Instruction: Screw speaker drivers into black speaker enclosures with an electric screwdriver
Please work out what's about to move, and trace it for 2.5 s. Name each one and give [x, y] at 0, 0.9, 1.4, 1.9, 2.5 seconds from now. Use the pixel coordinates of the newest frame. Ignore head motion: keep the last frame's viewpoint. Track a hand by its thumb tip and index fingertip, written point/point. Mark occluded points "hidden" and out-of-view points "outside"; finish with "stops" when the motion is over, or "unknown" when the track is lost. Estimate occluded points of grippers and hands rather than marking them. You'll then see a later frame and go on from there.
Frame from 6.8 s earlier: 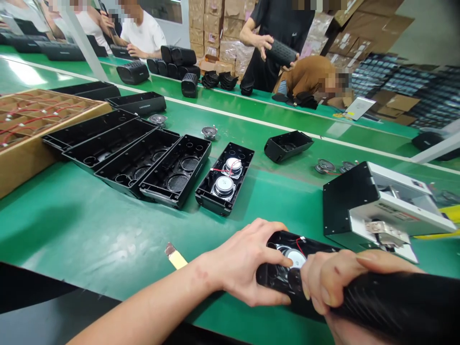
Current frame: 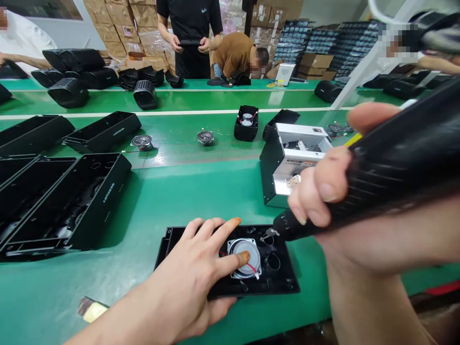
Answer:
black electric screwdriver: [381, 165] [409, 143] [420, 151] hidden [345, 149]
left hand: [233, 295]/[252, 258] [258, 292]/[255, 249] [272, 242]/[273, 243] [274, 278]/[264, 224] [245, 303]/[254, 250]

